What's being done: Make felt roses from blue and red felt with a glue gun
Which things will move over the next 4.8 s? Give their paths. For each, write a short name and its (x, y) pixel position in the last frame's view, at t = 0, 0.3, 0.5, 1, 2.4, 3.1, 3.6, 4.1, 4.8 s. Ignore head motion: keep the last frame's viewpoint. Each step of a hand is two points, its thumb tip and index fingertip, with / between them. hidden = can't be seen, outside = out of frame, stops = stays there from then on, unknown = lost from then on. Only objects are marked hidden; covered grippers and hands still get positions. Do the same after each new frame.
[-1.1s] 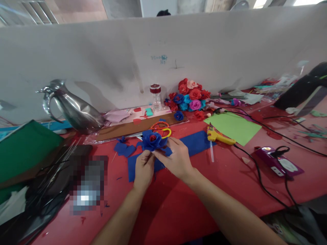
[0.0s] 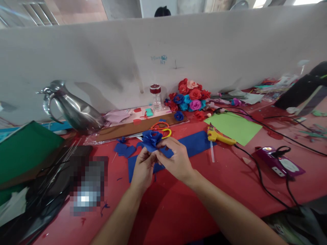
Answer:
left hand: (159, 152)/(155, 154) (158, 153)/(155, 153) (157, 153)/(154, 153) (159, 154)/(157, 152) (153, 149)/(150, 152) (158, 154)/(154, 158) (152, 149)/(148, 151) (154, 150)/(151, 153) (153, 152)/(151, 155)
right hand: (158, 150)/(156, 151) (156, 152)/(157, 151) (155, 150)/(158, 147) (154, 153)/(154, 150) (168, 138)/(168, 148) (152, 151)/(156, 152) (163, 139)/(166, 143) (169, 134)/(173, 148) (165, 138)/(168, 143)

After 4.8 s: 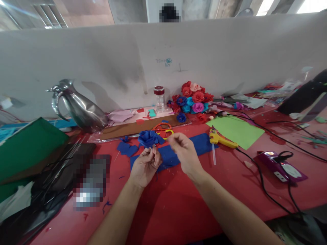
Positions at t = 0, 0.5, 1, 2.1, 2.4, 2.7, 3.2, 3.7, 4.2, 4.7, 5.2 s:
blue felt rose with red center: (150, 139) (156, 141) (155, 142) (157, 141) (155, 142) (150, 144) (160, 154) (156, 142) (156, 145) (156, 144) (151, 141)
left hand: (156, 151)/(154, 155) (164, 156)/(158, 157) (162, 154)/(158, 150) (162, 151)/(160, 146) (157, 150)/(155, 147) (155, 155)/(152, 151) (161, 159)/(157, 156) (161, 154)/(157, 152) (158, 151)/(156, 152) (157, 151)/(157, 150) (154, 150)/(153, 148)
right hand: (168, 138)/(171, 144) (158, 151)/(159, 151) (159, 150)/(157, 152) (160, 149)/(159, 152) (160, 154)/(155, 156) (167, 141)/(165, 147) (164, 141)/(165, 148) (166, 140)/(164, 144) (167, 139)/(164, 140) (174, 133)/(172, 139) (164, 141)/(166, 151)

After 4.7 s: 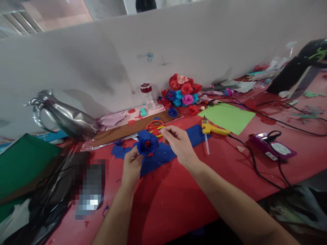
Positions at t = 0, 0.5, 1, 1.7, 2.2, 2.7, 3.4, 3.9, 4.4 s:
blue felt rose with red center: (147, 144) (142, 141) (136, 142) (123, 143) (119, 142) (121, 137) (125, 135) stops
scissors with yellow and red handles: (153, 128) (153, 128) (153, 128) (153, 129) (157, 133) (159, 137) (149, 152) stops
left hand: (149, 151)/(149, 150) (146, 149)/(145, 148) (140, 147)/(142, 146) (125, 146)/(128, 145) (122, 145)/(123, 142) (127, 143)/(128, 142) (130, 143)/(130, 142) (131, 144)/(131, 143) (131, 144)/(129, 141)
right hand: (161, 131)/(161, 136) (152, 140)/(155, 149) (140, 135)/(142, 141) (161, 130)/(155, 127) (163, 132)/(149, 121) (155, 143)/(158, 140) (142, 154)/(143, 152) (140, 153)/(143, 152) (141, 151)/(143, 152)

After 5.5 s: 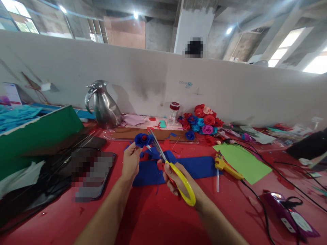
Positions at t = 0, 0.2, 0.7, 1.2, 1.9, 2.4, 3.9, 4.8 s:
blue felt rose with red center: (143, 140) (141, 140) (139, 141) (138, 142) (156, 142) (160, 146) (161, 153) (159, 156)
scissors with yellow and red handles: (169, 165) (169, 167) (170, 167) (174, 169) (180, 155) (184, 157) stops
left hand: (145, 146)/(144, 146) (144, 145)/(143, 144) (142, 146)/(141, 144) (142, 145)/(141, 145) (159, 151)/(158, 151) (163, 155)/(163, 154) (161, 157)/(162, 158) (166, 161)/(163, 161)
right hand: (166, 162)/(160, 169) (164, 164)/(161, 171) (164, 168)/(162, 168) (168, 174)/(166, 174) (188, 163)/(182, 153) (173, 158)/(171, 158) (172, 164)/(169, 164) (171, 162)/(170, 162)

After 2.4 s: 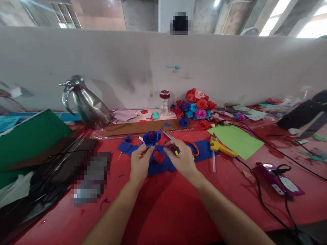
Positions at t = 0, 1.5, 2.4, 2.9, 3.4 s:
blue felt rose with red center: (152, 138) (154, 145) (150, 149) (156, 155) (162, 156)
left hand: (156, 147)/(156, 146) (155, 149)/(156, 149) (159, 152)/(156, 153) (159, 155)/(156, 155) (163, 156)/(161, 156)
right hand: (166, 148)/(165, 148) (165, 154)/(163, 155) (164, 152)/(162, 153) (163, 154)/(162, 152) (163, 154)/(164, 156)

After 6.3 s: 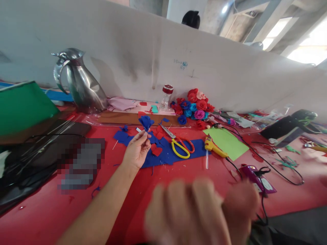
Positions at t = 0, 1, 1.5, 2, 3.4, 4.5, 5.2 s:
blue felt rose with red center: (146, 123) (152, 125) (158, 130) (161, 131) (158, 131) (152, 129) (154, 130)
blue felt petal piece: hidden (168, 138) (174, 134) (157, 149) (164, 140) (161, 143) (162, 143)
left hand: (148, 133)/(146, 132) (154, 136)/(151, 135) (161, 140)/(155, 139) (164, 142)/(158, 142) (162, 142)/(155, 140) (164, 141)/(156, 141) (165, 143)/(158, 141)

